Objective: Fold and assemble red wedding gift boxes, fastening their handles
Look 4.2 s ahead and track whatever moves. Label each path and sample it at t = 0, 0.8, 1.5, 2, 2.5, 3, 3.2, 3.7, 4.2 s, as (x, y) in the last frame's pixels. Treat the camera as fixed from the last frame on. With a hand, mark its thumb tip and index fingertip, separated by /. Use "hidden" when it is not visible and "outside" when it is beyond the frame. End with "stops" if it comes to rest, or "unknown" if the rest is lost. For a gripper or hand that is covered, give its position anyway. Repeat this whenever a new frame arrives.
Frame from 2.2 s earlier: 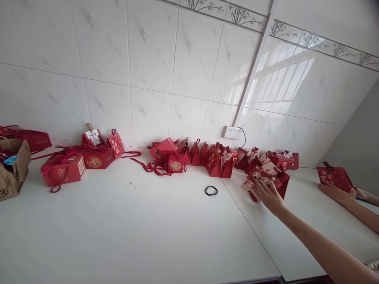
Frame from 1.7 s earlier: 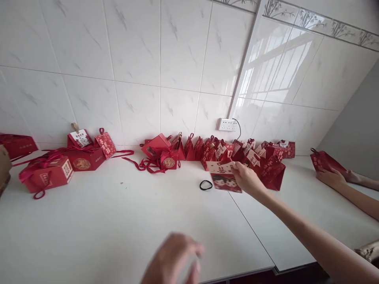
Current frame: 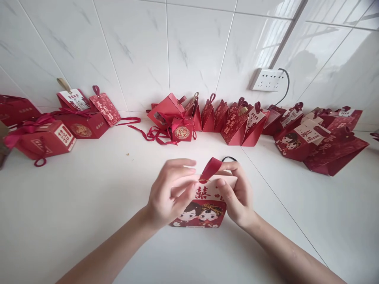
red gift box with cartoon couple and cream flap: (200, 204) (201, 209) (201, 209) (200, 210) stops
left hand: (194, 181)/(198, 173) (198, 185)/(218, 180) (196, 185)/(216, 178) (197, 185)/(216, 177) stops
right hand: (220, 180)/(214, 175) (206, 185)/(218, 187) (212, 187)/(222, 171) (211, 182)/(212, 183) stops

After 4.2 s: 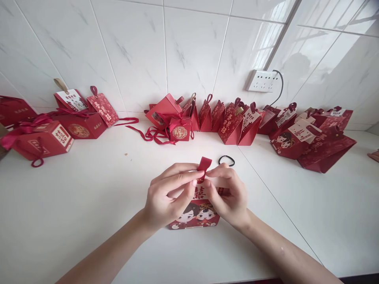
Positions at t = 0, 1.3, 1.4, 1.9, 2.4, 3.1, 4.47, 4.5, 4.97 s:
red gift box with cartoon couple and cream flap: (195, 206) (196, 206) (195, 206) (196, 206) (195, 207) (196, 206) (196, 207) (196, 207) (207, 157)
left hand: (193, 180)/(208, 174) (192, 180)/(208, 174) (192, 179)/(208, 173) (192, 180)/(208, 174) (192, 179)/(208, 174) (193, 179)/(209, 173) (193, 178)/(206, 173) (192, 178)/(205, 173) (191, 169)/(175, 145)
right hand: (207, 180)/(207, 180) (208, 179)/(207, 181) (207, 179)/(207, 181) (207, 179)/(206, 179) (207, 180)/(207, 180) (208, 179)/(208, 181) (208, 183)/(213, 172) (208, 184)/(214, 167) (222, 149)/(215, 151)

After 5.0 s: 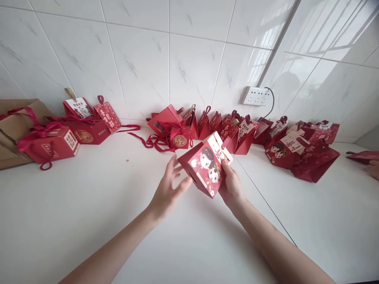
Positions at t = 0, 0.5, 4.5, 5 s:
red gift box with cartoon couple and cream flap: (205, 165) (205, 170) (218, 177) (218, 177)
left hand: (192, 176)/(177, 153) (199, 184)/(186, 156) (203, 200)/(199, 178) (203, 200)/(199, 176)
right hand: (220, 157)/(213, 159) (217, 162)/(207, 164) unknown

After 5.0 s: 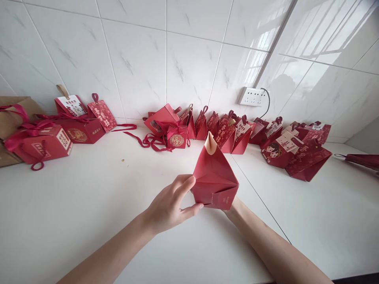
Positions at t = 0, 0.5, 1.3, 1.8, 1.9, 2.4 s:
red gift box with cartoon couple and cream flap: (214, 177) (202, 169) (203, 166) (203, 165) (203, 165) (196, 164)
left hand: (199, 200)/(195, 176) (202, 201)/(178, 156) (194, 195)/(171, 150) (195, 195)/(171, 150) (196, 196)/(171, 150) (193, 184)/(168, 150)

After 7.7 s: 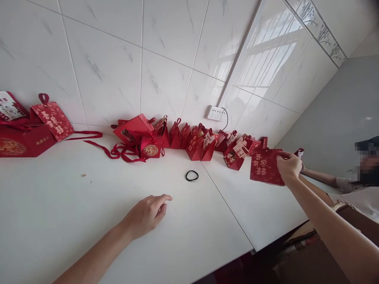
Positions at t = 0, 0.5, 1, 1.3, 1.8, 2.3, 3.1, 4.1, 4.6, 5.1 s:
red floral gift box with gold characters: (267, 166) (161, 189) (154, 203) stops
left hand: (163, 204)/(170, 203) (154, 187)/(149, 174) (144, 177)/(135, 186) (149, 186)/(152, 179) (149, 190)/(153, 168) (146, 190)/(153, 169) (145, 194)/(151, 168) (143, 197)/(153, 168) (143, 197)/(153, 168) (148, 193)/(152, 170)
right hand: (276, 156)/(274, 155) (179, 170)/(178, 164) (175, 188)/(168, 187) (174, 190)/(168, 188) (174, 190)/(168, 189) (174, 190)/(168, 188) (174, 190)/(171, 191) stops

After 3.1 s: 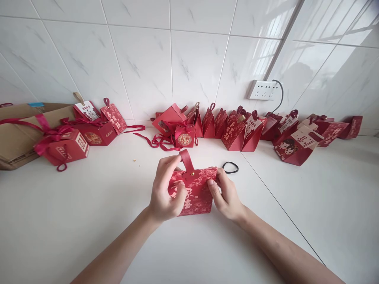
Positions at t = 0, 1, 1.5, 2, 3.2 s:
right hand: (210, 180)/(207, 180) (210, 180)/(207, 181) (210, 179)/(207, 181) (210, 180)/(207, 180) (208, 182)/(200, 174)

